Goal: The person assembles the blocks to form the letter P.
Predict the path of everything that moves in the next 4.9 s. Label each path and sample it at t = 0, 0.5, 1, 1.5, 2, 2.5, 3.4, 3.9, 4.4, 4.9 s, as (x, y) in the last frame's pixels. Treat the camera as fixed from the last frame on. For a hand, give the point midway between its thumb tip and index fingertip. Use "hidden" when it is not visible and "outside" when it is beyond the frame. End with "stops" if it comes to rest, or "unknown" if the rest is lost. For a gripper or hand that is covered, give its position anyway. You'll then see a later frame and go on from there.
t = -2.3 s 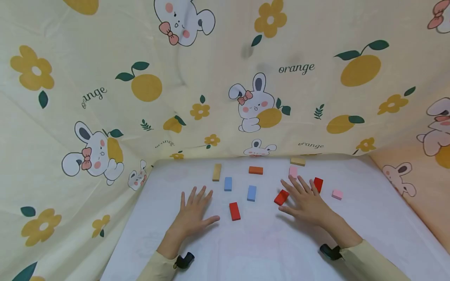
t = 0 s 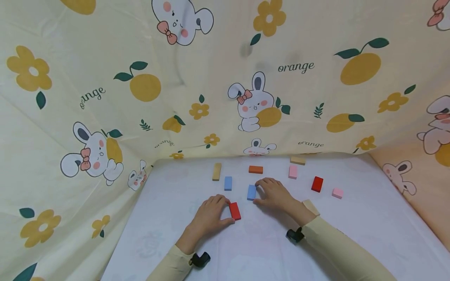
red block: (235, 211) (237, 213) (239, 219) (243, 230) (245, 240) (246, 246) stops
light blue block: (252, 192) (251, 193) (251, 196) (252, 203) (251, 212) (250, 219) (246, 223) stops
left hand: (236, 212) (238, 213) (241, 219) (244, 230) (245, 240) (246, 246) (246, 245) (247, 244) (248, 244) (249, 236)
right hand: (258, 193) (258, 194) (258, 197) (259, 204) (259, 213) (257, 220) (254, 222) (253, 224) (253, 224) (256, 217)

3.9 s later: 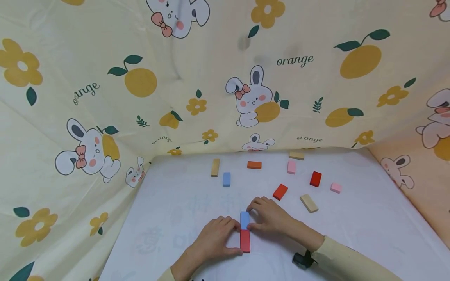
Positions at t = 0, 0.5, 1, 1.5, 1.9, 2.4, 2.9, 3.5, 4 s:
red block: (280, 191) (280, 191) (280, 191) (280, 191) (280, 191) (280, 191) (281, 192) (277, 191) (267, 193)
right hand: (251, 220) (251, 220) (255, 213) (271, 196) (284, 192) (286, 194) (287, 194) (283, 193) (274, 194)

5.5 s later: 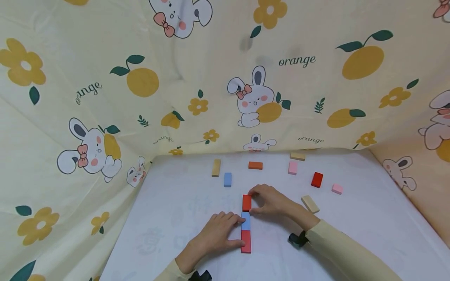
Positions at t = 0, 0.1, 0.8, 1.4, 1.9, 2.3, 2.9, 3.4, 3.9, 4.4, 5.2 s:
light blue block: (228, 180) (228, 180) (228, 180) (228, 180) (228, 180) (228, 180) (228, 180) (228, 180) (228, 180) (228, 179) (240, 184)
right hand: (254, 204) (254, 204) (253, 204) (252, 204) (252, 203) (252, 199) (245, 186) (238, 181) (235, 179) (234, 180) (247, 184)

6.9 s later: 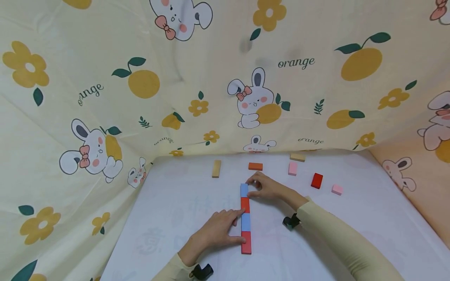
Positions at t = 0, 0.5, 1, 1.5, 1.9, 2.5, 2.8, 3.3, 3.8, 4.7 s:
natural wood block: (217, 169) (217, 169) (217, 169) (217, 169) (217, 169) (217, 169) (217, 169) (216, 169) (216, 171) (228, 173)
left hand: (250, 225) (248, 223) (234, 205) (219, 185) (217, 175) (218, 169) (219, 169) (220, 170) (219, 172) (231, 173)
right hand: (251, 190) (253, 195) (253, 209) (251, 213) stops

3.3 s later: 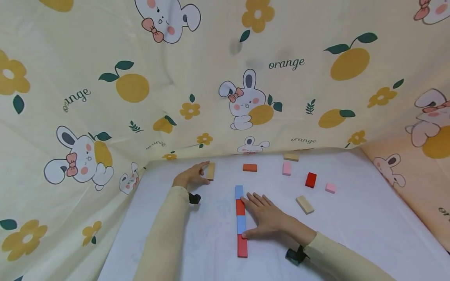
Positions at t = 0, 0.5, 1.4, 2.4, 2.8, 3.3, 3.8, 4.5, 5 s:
natural wood block: (210, 171) (210, 173) (222, 175) (235, 175) stops
left hand: (214, 172) (213, 174) (225, 175) (238, 176) (240, 177) (240, 176) (240, 176) (238, 179) (241, 201)

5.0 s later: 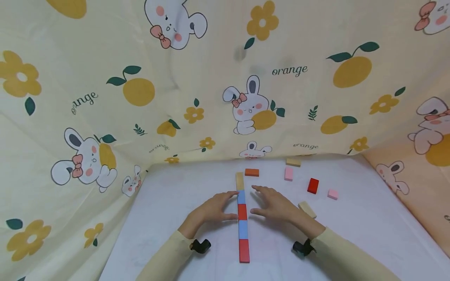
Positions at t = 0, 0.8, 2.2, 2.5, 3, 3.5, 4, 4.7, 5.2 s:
left hand: (243, 205) (247, 216) stops
right hand: (255, 199) (260, 176) (260, 172) (260, 173) (258, 173) (257, 173) (258, 173) (259, 172) (278, 171)

